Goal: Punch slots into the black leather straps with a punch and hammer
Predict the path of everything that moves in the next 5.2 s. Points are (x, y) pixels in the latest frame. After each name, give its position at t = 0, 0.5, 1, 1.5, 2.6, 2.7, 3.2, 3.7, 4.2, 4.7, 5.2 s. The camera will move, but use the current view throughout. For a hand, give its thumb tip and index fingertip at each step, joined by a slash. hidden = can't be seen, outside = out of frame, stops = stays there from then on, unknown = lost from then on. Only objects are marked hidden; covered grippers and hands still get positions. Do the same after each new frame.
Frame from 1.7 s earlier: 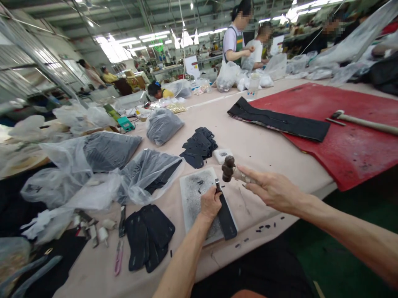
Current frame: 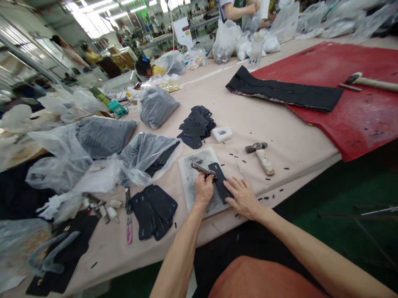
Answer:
ball-peen hammer with wrapped handle: (262, 156) (262, 156) (262, 156) (262, 156) (262, 156) (261, 156) (258, 141) (243, 132) (308, 57) (252, 149) (260, 158)
metal slot punch: (203, 170) (205, 173) (209, 175) (211, 176) (219, 175) (219, 174) (220, 174) (219, 174) (219, 173) (215, 175) (214, 176)
black leather strap: (221, 182) (216, 169) stops
left hand: (211, 174)/(214, 173) (215, 177)/(218, 175) (217, 179)/(220, 176) (218, 180)/(221, 176) (219, 181)/(222, 178) (220, 181)/(222, 179) (219, 181)/(222, 180) (219, 182)/(222, 181) (219, 181)/(221, 182) (221, 176)/(223, 170) (219, 178)/(224, 173)
right hand: (228, 200)/(223, 183) (221, 187)/(220, 170) (224, 187)/(220, 171) (223, 188)/(220, 170) (261, 165)/(266, 158) (262, 166)/(263, 160) (260, 152)/(259, 139) (258, 165)/(249, 128) (283, 136)/(318, 49) (259, 158)/(253, 144) (227, 175)/(223, 171)

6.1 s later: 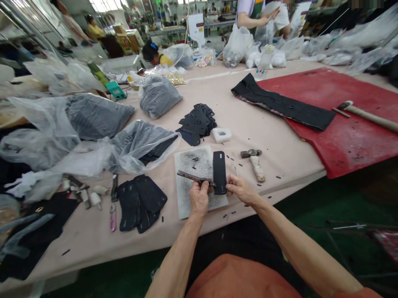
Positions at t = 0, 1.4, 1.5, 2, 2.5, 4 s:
metal slot punch: (195, 178) (199, 183) (200, 184) (193, 182) (193, 183) (173, 191)
black leather strap: (219, 172) (210, 169) (210, 169) (210, 169) (210, 169) hidden
left hand: (208, 180)/(208, 179) (210, 186)/(208, 188) (210, 186)/(208, 188) (204, 183)/(203, 186) (205, 183)/(203, 185) (183, 191)/(185, 188)
right hand: (226, 187)/(228, 187) (220, 193)/(220, 190) (220, 194)/(221, 193) (258, 199)/(255, 197) (255, 201)/(252, 204) unknown

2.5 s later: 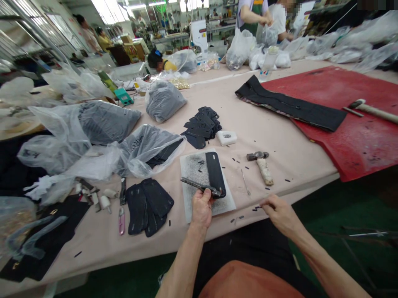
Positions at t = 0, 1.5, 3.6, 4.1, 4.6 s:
metal slot punch: (200, 186) (180, 194) hidden hidden hidden
left hand: (213, 187)/(210, 188) (190, 194)/(192, 191) unknown

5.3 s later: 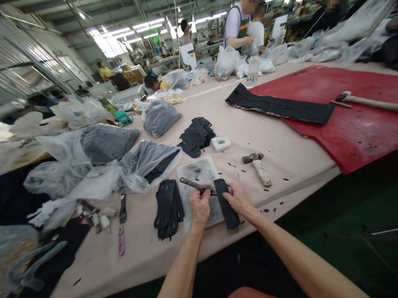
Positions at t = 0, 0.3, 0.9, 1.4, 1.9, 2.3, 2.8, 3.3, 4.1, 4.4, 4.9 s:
ball-peen hammer with wrapped handle: (258, 167) (258, 167) (258, 167) (258, 167) (258, 167) (258, 167) (258, 167) (258, 167) (257, 166) (256, 162) (232, 158)
metal slot punch: (197, 185) (199, 181) (206, 182) (208, 182) (209, 181) (209, 181) (212, 179) (212, 178) (216, 179) (217, 179) (219, 178)
left hand: (208, 189)/(209, 185) (210, 185)/(211, 182) (215, 185)/(218, 183) (217, 184)/(219, 182) (218, 183)/(219, 181) (217, 184)/(219, 181) (218, 183)/(221, 182) (218, 183)/(221, 181) (218, 184)/(221, 183) (218, 185)/(221, 185) (217, 186)/(220, 187)
right hand: (226, 193)/(225, 185) (225, 196)/(224, 189) (224, 195)/(223, 188) (224, 195)/(223, 188) (224, 195)/(223, 189) (224, 195)/(223, 187) (224, 195)/(224, 188) (241, 183)/(241, 178) (253, 171)/(255, 165) (252, 167)/(251, 158) (247, 172)/(234, 146)

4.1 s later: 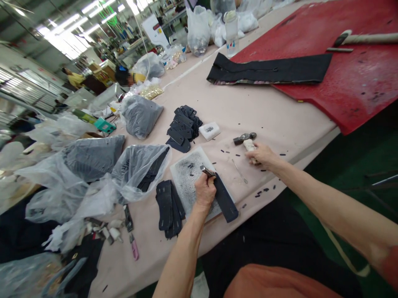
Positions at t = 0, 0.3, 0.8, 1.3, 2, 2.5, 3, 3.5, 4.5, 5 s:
ball-peen hammer with wrapped handle: (250, 147) (246, 145) (211, 155) (210, 167) (211, 139) (247, 149) (252, 151) stops
metal slot punch: (208, 172) (210, 172) (211, 170) (211, 176) (210, 171) (209, 172) (194, 169) (192, 180) (201, 181) (201, 183)
black leather strap: (225, 198) (225, 198) (225, 198) (225, 198) (225, 198) (225, 198) (222, 195) (214, 177) (209, 170) (208, 169)
left hand: (211, 177)/(214, 174) (212, 177)/(214, 177) (211, 179)/(214, 179) (211, 178)/(214, 180) (211, 178)/(214, 179) (211, 177)/(214, 177) (204, 173)/(207, 172) (203, 181)/(205, 178) (209, 183)/(211, 179) (210, 183)/(212, 178)
right hand: (246, 155)/(248, 147) (242, 153)/(241, 142) (227, 171)/(205, 143) (227, 177)/(200, 158) (222, 164)/(201, 107) (251, 157)/(247, 145) (221, 196)/(225, 191) (214, 173)/(216, 174) (219, 186)/(217, 177) (220, 186)/(217, 180)

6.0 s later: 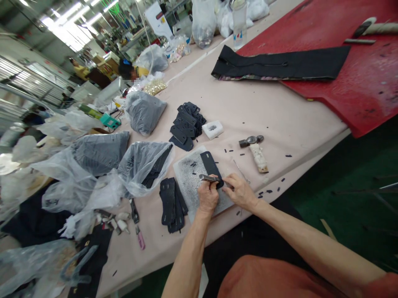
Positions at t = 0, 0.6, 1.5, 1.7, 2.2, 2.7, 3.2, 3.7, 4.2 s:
ball-peen hammer with wrapped handle: (256, 151) (254, 150) (200, 153) (201, 188) (217, 176) (254, 150) (258, 155) stops
metal slot punch: (209, 178) (212, 175) (215, 175) (216, 177) (215, 176) (212, 176) (193, 177) (196, 186) (192, 190)
black leather strap: (211, 168) (212, 166) (212, 166) (212, 166) (212, 166) (212, 166) (213, 170) (216, 171) (207, 186)
left hand: (214, 181)/(217, 178) (215, 182)/(218, 178) (215, 182)/(218, 182) (215, 182)/(218, 182) (215, 182)/(218, 181) (215, 182)/(218, 179) (203, 180)/(206, 178) (207, 189)/(209, 184) (204, 191)/(206, 189)
right hand: (225, 185)/(222, 179) (250, 157)/(253, 152) (219, 182)/(194, 151) (221, 185)/(194, 164) (231, 188)/(211, 168) (246, 159)/(246, 153) (219, 173)/(219, 174) (219, 175)/(223, 175) (219, 199)/(217, 192)

